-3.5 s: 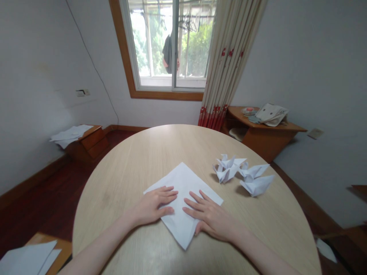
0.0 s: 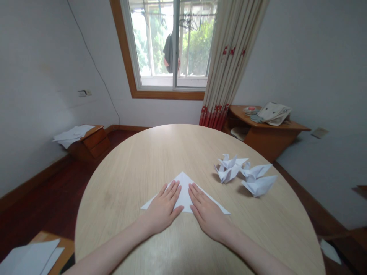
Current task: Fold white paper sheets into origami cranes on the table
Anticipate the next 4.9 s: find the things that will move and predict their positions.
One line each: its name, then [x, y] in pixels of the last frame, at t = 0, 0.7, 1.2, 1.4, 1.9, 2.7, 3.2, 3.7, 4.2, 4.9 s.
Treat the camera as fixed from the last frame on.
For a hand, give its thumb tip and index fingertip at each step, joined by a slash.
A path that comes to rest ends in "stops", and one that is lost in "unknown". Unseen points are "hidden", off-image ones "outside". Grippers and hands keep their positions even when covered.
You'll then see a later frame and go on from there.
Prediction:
white square paper sheet: [184, 196] [184, 195] [183, 195] [183, 196] [185, 212] [185, 220] [185, 220] [185, 221] [185, 210] [188, 229]
right hand: [191, 206]/[186, 190] [191, 208]/[184, 190] [191, 208]/[183, 192] [193, 209]/[186, 193] [200, 224]/[195, 202] [203, 234]/[208, 208] [204, 235]/[207, 210] [205, 232]/[203, 208] [211, 229]/[206, 220] [212, 230]/[203, 228]

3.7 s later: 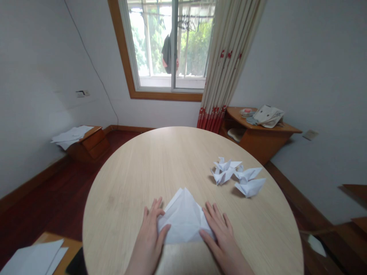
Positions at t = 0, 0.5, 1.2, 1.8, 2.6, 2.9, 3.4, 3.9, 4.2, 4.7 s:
white square paper sheet: [183, 221] [184, 211] [187, 227] [186, 227] [186, 222] [184, 221] [183, 222] stops
left hand: [164, 222]/[165, 217] [164, 221]/[166, 217] [165, 224]/[171, 236] [180, 256]/[179, 224] [163, 238]/[184, 226] [155, 240]/[180, 224] [166, 245]/[182, 226] outside/[181, 228] [153, 259]/[182, 231] [163, 242]/[175, 232]
right hand: [202, 230]/[200, 208] [207, 227]/[202, 219] [207, 228]/[200, 226] [205, 232]/[194, 216] [199, 240]/[188, 220] [200, 241]/[186, 226] [201, 274]/[189, 234] [203, 273]/[189, 235] [204, 252]/[191, 235] [204, 246]/[197, 231]

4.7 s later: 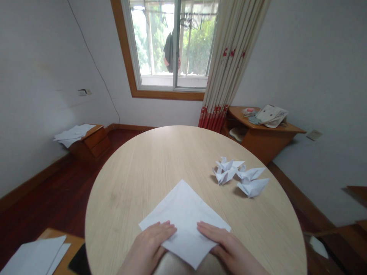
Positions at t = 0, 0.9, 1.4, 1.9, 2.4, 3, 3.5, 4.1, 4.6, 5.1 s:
left hand: [165, 241]/[177, 231] [168, 224]/[172, 203] [172, 233]/[180, 220] [175, 238]/[180, 221] [176, 241]/[183, 221] [170, 237]/[182, 219] [171, 233]/[169, 212] [170, 233]/[165, 212] [172, 234]/[166, 211] [169, 231]/[163, 208]
right hand: [206, 245]/[198, 230] [210, 229]/[201, 209] [201, 237]/[190, 216] [198, 239]/[189, 219] [196, 240]/[186, 220] [197, 240]/[186, 220] [194, 238]/[189, 217] [195, 232]/[194, 214] [194, 234]/[194, 214] [193, 234]/[194, 214]

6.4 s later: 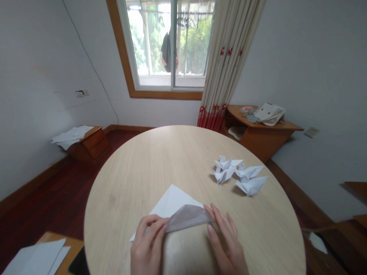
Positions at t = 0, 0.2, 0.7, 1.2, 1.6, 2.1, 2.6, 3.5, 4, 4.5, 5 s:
white square paper sheet: [177, 212] [174, 210] [181, 218] [183, 223] [185, 224] [183, 224] [183, 225] [183, 224] [183, 225] [187, 221] [186, 224]
left hand: [162, 226]/[168, 223] [162, 231]/[173, 223] [179, 251]/[186, 241] [184, 261]/[188, 243] [179, 263]/[183, 242] [143, 240]/[158, 229] [142, 232]/[151, 217] [144, 233]/[160, 223] [145, 235]/[162, 225] [153, 241]/[168, 232] [153, 243]/[170, 232]
right hand: [209, 230]/[206, 207] [214, 230]/[208, 207] [218, 229]/[210, 210] [218, 228]/[210, 214] [216, 227]/[210, 214] [217, 232]/[209, 217] [197, 251]/[187, 234] [195, 251]/[184, 235] [197, 249]/[185, 235] [204, 253]/[186, 243] [205, 257]/[184, 242]

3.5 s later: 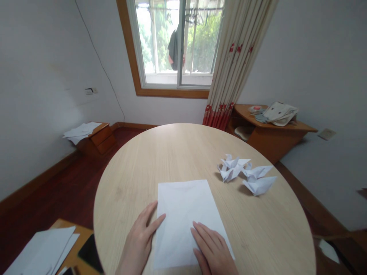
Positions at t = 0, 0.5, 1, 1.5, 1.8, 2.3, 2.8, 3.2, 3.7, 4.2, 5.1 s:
white square paper sheet: [187, 219] [187, 220] [191, 217] [191, 220] [194, 215] [196, 215] [197, 212] [195, 210] [192, 206] [192, 205] [189, 203]
left hand: [149, 225]/[165, 217] [150, 227]/[166, 219] [158, 234]/[172, 227] [158, 235]/[174, 227] [174, 248]/[182, 242] [184, 254]/[182, 239] [180, 247]/[183, 241] [176, 239]/[181, 241] [170, 231]/[170, 234] [169, 229]/[166, 231] [170, 229]/[167, 232]
right hand: [198, 246]/[188, 230] [201, 245]/[189, 230] [208, 249]/[190, 238] [208, 253]/[188, 237] [207, 252]/[187, 235] [224, 269]/[194, 239] [229, 255]/[210, 242] [216, 224]/[217, 232] [211, 205]/[219, 215] [208, 198]/[212, 206] [203, 188]/[201, 188]

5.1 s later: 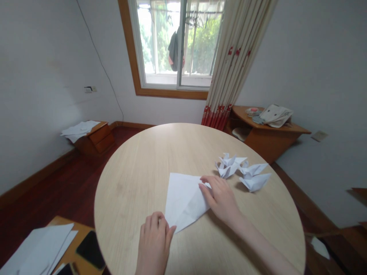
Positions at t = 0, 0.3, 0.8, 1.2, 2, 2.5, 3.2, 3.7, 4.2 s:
white square paper sheet: [188, 198] [185, 197] [183, 196] [182, 197] [181, 198] [178, 198] stops
left hand: [170, 223]/[167, 226] [170, 224]/[168, 226] [172, 229]/[173, 235] [174, 232]/[177, 239] [177, 234]/[186, 221] [178, 234]/[186, 218] [179, 233]/[186, 217] [177, 229]/[185, 213] [181, 225]/[185, 209]
right hand: [202, 183]/[200, 183] [193, 200]/[185, 196] [189, 205]/[189, 205] [190, 209]/[189, 208] [189, 208]/[185, 207] [189, 208]/[184, 208] [189, 206]/[178, 198] [194, 203]/[186, 183] [193, 201]/[186, 182]

